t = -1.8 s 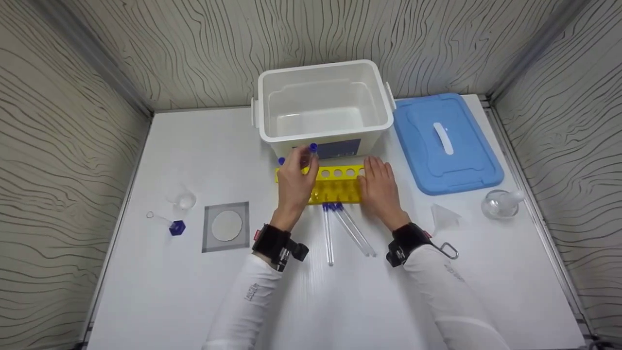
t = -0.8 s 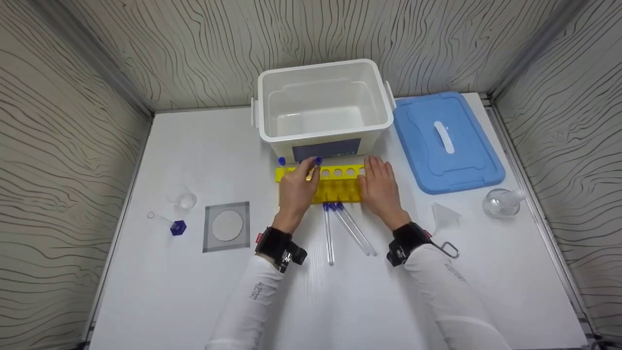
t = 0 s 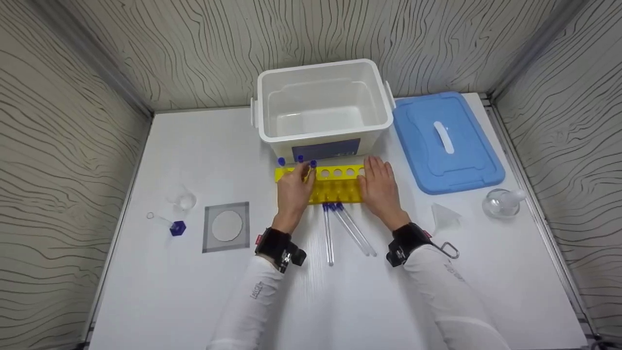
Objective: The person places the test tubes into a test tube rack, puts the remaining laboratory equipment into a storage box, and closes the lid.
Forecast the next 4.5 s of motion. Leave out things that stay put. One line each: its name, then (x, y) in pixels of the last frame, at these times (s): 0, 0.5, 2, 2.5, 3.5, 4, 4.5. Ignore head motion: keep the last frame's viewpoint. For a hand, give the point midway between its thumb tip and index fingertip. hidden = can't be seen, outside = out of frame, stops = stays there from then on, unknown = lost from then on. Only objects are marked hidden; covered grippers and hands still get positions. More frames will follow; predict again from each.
clear test tube with blue cap: (328, 234) (328, 234) (328, 234) (328, 235) (317, 231) (322, 213) (327, 186)
left hand: (321, 176) (318, 180) (332, 218) (335, 220) (327, 220) (338, 211) (343, 186)

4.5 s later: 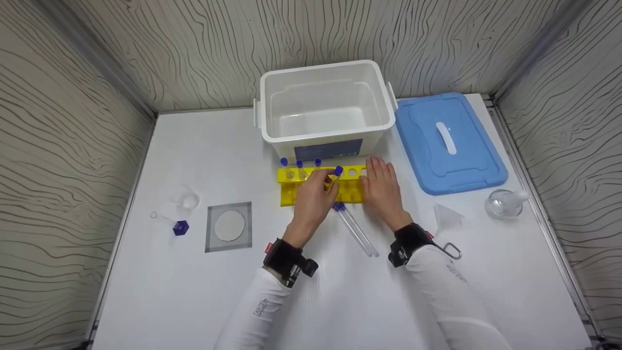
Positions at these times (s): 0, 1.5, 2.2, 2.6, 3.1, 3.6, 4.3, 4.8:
clear test tube with blue cap: (329, 186) (331, 164) (330, 172) (329, 176) stops
left hand: (345, 186) (345, 163) (341, 172) (339, 175) (336, 175) (331, 179) (286, 180) (289, 200)

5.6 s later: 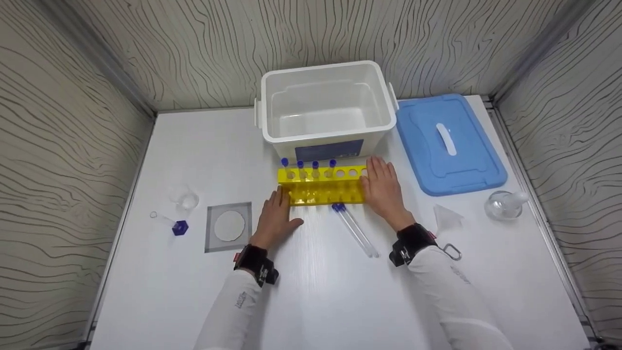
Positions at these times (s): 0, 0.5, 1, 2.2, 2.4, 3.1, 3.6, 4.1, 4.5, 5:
clear test tube with blue cap: (360, 230) (360, 230) (360, 230) (358, 227) (359, 227) (366, 203) (368, 172) (357, 152) (347, 153) (342, 168)

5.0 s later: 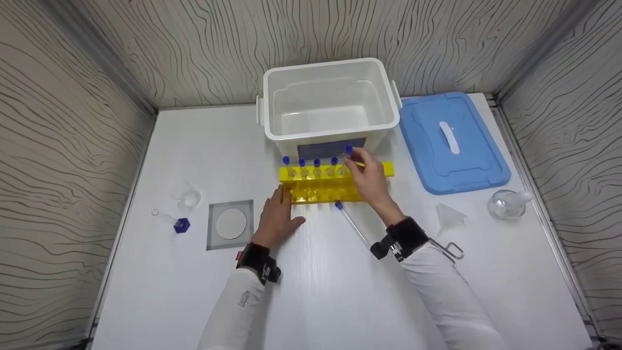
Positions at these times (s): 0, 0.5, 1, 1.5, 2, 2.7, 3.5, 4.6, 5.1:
clear test tube with blue cap: (356, 228) (356, 228) (356, 228) (356, 228) (356, 228) (353, 225) (350, 222) (350, 203) (358, 187)
right hand: (353, 164) (351, 171) (350, 172) (357, 173) (354, 199) (350, 218) (351, 223) (351, 204) (365, 182)

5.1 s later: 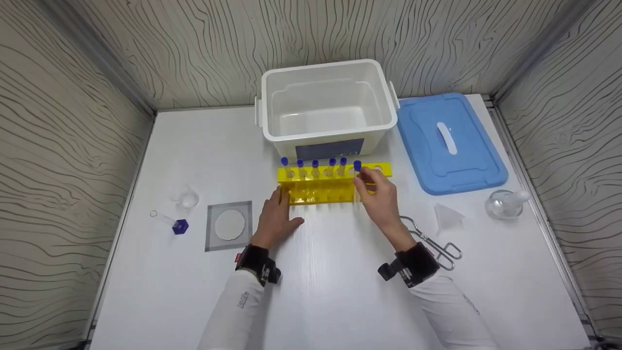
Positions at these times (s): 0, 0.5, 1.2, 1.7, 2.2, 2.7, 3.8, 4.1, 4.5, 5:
clear test tube with blue cap: (357, 188) (367, 163) (357, 165) (355, 171) (354, 173) (354, 173) (353, 175) (353, 175) (353, 175) (342, 173)
right hand: (363, 183) (376, 164) (366, 163) (363, 169) (362, 171) (364, 172) (379, 184) unknown

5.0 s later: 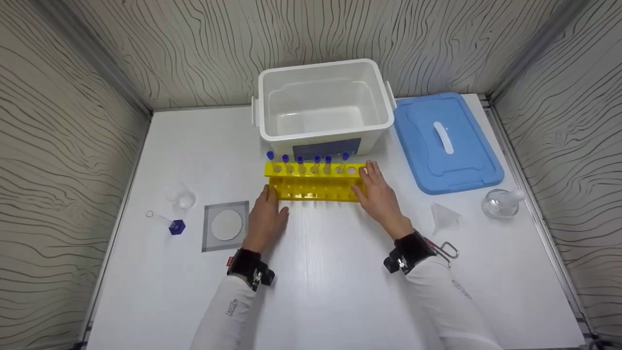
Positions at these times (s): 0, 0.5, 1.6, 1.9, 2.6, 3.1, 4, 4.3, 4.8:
yellow test tube rack: (320, 181) (313, 180) (289, 182) (285, 182) (272, 181) (257, 178) (232, 175) stops
clear test tube with blue cap: (302, 176) (295, 174) (271, 175) (267, 176) (255, 174) (240, 170) (213, 166) stops
clear test tube with blue cap: (315, 176) (308, 174) (284, 176) (280, 176) (266, 174) (252, 171) (226, 167) stops
clear test tube with blue cap: (327, 176) (319, 174) (295, 176) (290, 177) (278, 174) (262, 172) (235, 168) stops
clear test tube with blue cap: (339, 173) (332, 172) (308, 173) (303, 174) (289, 170) (274, 168) (246, 164) stops
left hand: (287, 204) (282, 202) (326, 197) (328, 195) (315, 191) (296, 187) (268, 183) (283, 184) (291, 186)
right hand: (364, 185) (356, 184) (337, 189) (335, 190) (341, 192) (350, 194) (350, 201) stops

